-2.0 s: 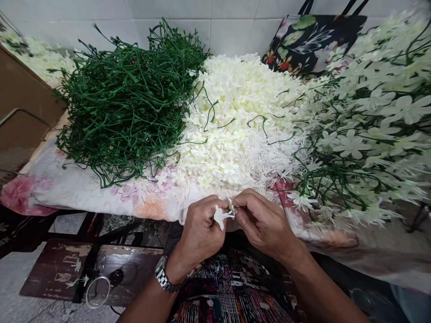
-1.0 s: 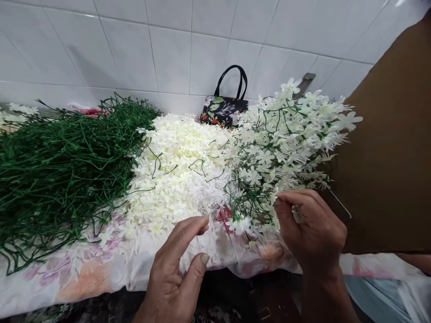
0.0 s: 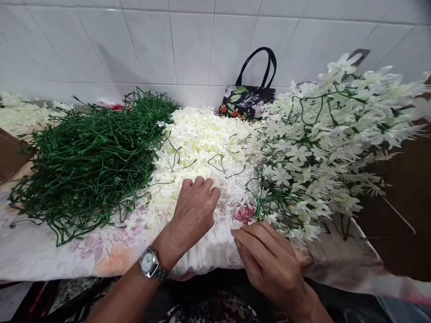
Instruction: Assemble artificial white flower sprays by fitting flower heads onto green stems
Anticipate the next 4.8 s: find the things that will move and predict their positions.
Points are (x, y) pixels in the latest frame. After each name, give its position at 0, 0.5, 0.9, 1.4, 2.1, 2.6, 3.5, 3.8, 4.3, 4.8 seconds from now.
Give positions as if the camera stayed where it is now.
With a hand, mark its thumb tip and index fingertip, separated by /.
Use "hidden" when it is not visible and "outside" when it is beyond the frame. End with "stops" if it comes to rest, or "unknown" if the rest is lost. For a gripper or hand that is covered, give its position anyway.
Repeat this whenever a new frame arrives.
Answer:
white flower head: hidden hidden hidden hidden (207, 233) (200, 225) (174, 230) (171, 243) (161, 249) (171, 248)
left hand: (203, 197)/(214, 201) (182, 220)/(196, 221) (176, 224)/(192, 220) (180, 201)/(189, 205) (199, 233)/(208, 237) (195, 228)/(201, 231) (174, 235)/(175, 235) (174, 241)/(174, 242) (161, 250)/(164, 244) (173, 249)/(175, 247)
right hand: (242, 237)/(230, 234) (232, 226)/(221, 228) (215, 216)/(205, 217) (218, 218)/(212, 225) (218, 225)/(214, 234) (214, 226)/(211, 236) (215, 236)/(212, 251) (214, 241)/(206, 248) (216, 246)/(213, 256) (211, 246)/(206, 245)

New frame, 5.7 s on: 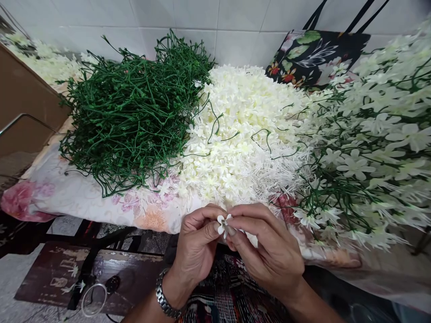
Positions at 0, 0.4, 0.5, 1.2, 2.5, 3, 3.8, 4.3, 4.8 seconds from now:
forked green stem: (215, 125) (215, 125) (215, 125) (215, 125) (202, 206) (219, 225) stops
white flower head: (224, 224) (223, 228) (223, 224) (256, 213) (242, 219) (234, 226) (229, 222) (226, 222) (224, 220)
left hand: (231, 225)/(225, 219) (231, 227)/(229, 225) (229, 226)/(229, 225) (225, 166)/(235, 174) (206, 203)/(201, 210) (218, 224)/(226, 228) (218, 219)/(227, 230) (217, 219)/(224, 231) (216, 220)/(222, 233)
right hand: (235, 226)/(226, 227) (236, 231)/(224, 230) (233, 237)/(223, 227) (263, 213)/(260, 216) (249, 217)/(249, 223) (244, 225)/(241, 232) (234, 221)/(231, 226) (230, 220)/(230, 226) (227, 219)/(227, 224)

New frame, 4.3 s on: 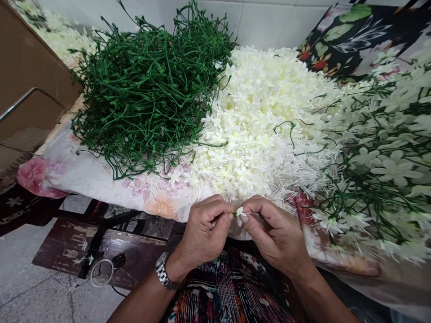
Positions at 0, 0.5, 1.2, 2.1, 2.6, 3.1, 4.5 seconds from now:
forked green stem: (232, 215) (230, 218) (225, 218) (231, 214) (228, 217) (221, 222) (226, 244)
white flower head: (240, 215) (238, 213) (239, 217) (237, 212) (236, 214) (234, 221) (217, 212)
left hand: (230, 212)/(238, 225) (229, 212)/(235, 226) (230, 212)/(233, 223) (227, 212)/(234, 224) (228, 211)/(235, 226) (230, 219)/(226, 229) (225, 221)/(214, 217)
right hand: (244, 214)/(244, 220) (241, 213)/(240, 217) (252, 225)/(245, 216) (246, 214)/(239, 220) (245, 215)/(236, 220) (251, 230)/(239, 225) (234, 253)/(224, 252)

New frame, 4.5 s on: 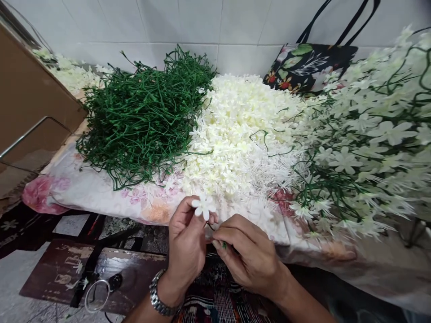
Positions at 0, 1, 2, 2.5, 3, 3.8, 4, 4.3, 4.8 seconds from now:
forked green stem: (212, 231) (198, 202) (201, 179) (203, 191) (205, 193) (208, 201) (204, 201) (207, 207) (216, 207)
white flower head: (203, 205) (178, 214) (195, 185) (188, 191) (190, 194) (193, 207) (190, 208) (197, 216) (197, 222)
white plastic stamen: (203, 205) (178, 214) (195, 185) hidden hidden (193, 207) (190, 208) (197, 216) (197, 222)
white flower head: hidden hidden hidden (225, 202) (229, 206) (228, 208) (224, 205) (228, 208) (235, 208)
white plastic stamen: hidden hidden hidden (241, 214) (235, 210) (232, 208) (229, 206) (231, 210) hidden
left hand: (209, 210)/(202, 210) (200, 194)/(205, 203) (205, 179)/(209, 176) (230, 199)/(221, 201) (230, 200)/(222, 202) (226, 206)/(227, 209) (222, 205)/(222, 207) (226, 210)/(227, 212) (219, 207)/(228, 208)
right hand: (221, 240)/(212, 240) (257, 202)/(256, 211) (266, 204)/(260, 209) (249, 214)/(246, 223) (245, 213)/(239, 221) (241, 210)/(236, 219) (234, 218)/(233, 195) (235, 213)/(229, 212) (243, 210)/(243, 216)

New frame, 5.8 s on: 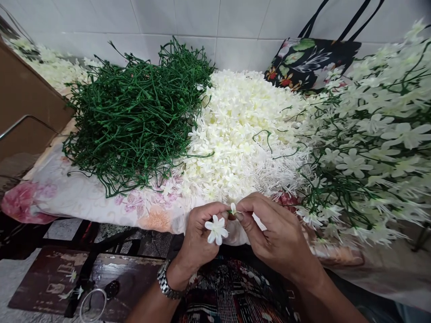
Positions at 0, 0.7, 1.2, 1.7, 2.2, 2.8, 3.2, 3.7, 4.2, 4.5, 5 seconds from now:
forked green stem: (228, 216) (226, 216) (222, 221) (231, 222) (231, 224) (221, 223) (226, 234) (225, 230) (239, 225) outside hidden
white flower head: (217, 230) (223, 231) (212, 231) (224, 239) (229, 243) (210, 231) (219, 252) (222, 247) (240, 262) (409, 228) hidden
white plastic stamen: (218, 231) (228, 234) (213, 233) (229, 242) (235, 246) (211, 233) (224, 257) (228, 252) (247, 267) hidden hidden
white flower head: (234, 209) (228, 206) (232, 215) (235, 214) (233, 215) (234, 217) (233, 226) (228, 218) (257, 221) outside hidden
left hand: (232, 213)/(220, 237) (228, 215)/(214, 232) (230, 221)/(215, 235) (232, 218)/(224, 238) (228, 216)/(218, 235) (227, 221)/(218, 236) (227, 223)/(226, 243) (227, 219)/(220, 239) (238, 231)/(242, 199) (242, 227)/(254, 203) (230, 204)/(245, 203)
right hand: (244, 210)/(238, 220) (237, 208)/(232, 219) (240, 226)/(238, 212) (244, 214)/(238, 222) (241, 214)/(235, 221) (249, 224)/(244, 219) (247, 228)/(238, 232) (238, 217)/(233, 227) (271, 221)/(262, 230) outside unknown

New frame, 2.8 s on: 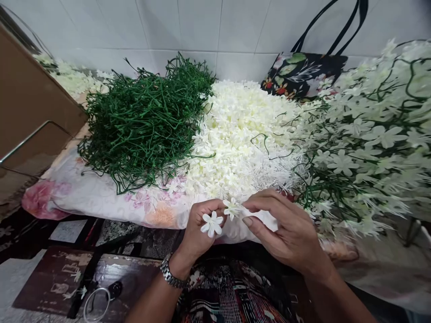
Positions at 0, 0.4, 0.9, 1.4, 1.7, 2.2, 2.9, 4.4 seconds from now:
forked green stem: (222, 216) (226, 225) (226, 221) (238, 213) (403, 202) hidden hidden hidden
white flower head: (211, 223) (220, 240) (223, 236) (238, 244) (382, 213) hidden hidden hidden
white plastic stamen: (213, 225) (225, 245) (228, 240) (244, 247) hidden hidden hidden hidden
white flower head: (233, 209) (232, 217) (228, 211) (253, 210) (414, 193) hidden hidden hidden
forked green stem: (263, 136) (263, 136) (263, 136) (263, 136) (263, 136) (263, 136) (259, 134) (243, 186)
forked green stem: (281, 157) (281, 157) (281, 157) (281, 157) (281, 157) (281, 157) hidden (217, 188)
left hand: (227, 214)/(219, 228) (227, 214)/(226, 232) (227, 212)/(221, 229) (237, 223)/(240, 193) (241, 219)/(251, 196) (229, 198)/(243, 197) (228, 198)/(243, 201) (210, 201)/(217, 205)
right hand: (247, 215)/(242, 209) (244, 217)/(237, 221) (237, 209)/(233, 218) (265, 210)/(257, 217) (417, 195)/(417, 193) unknown

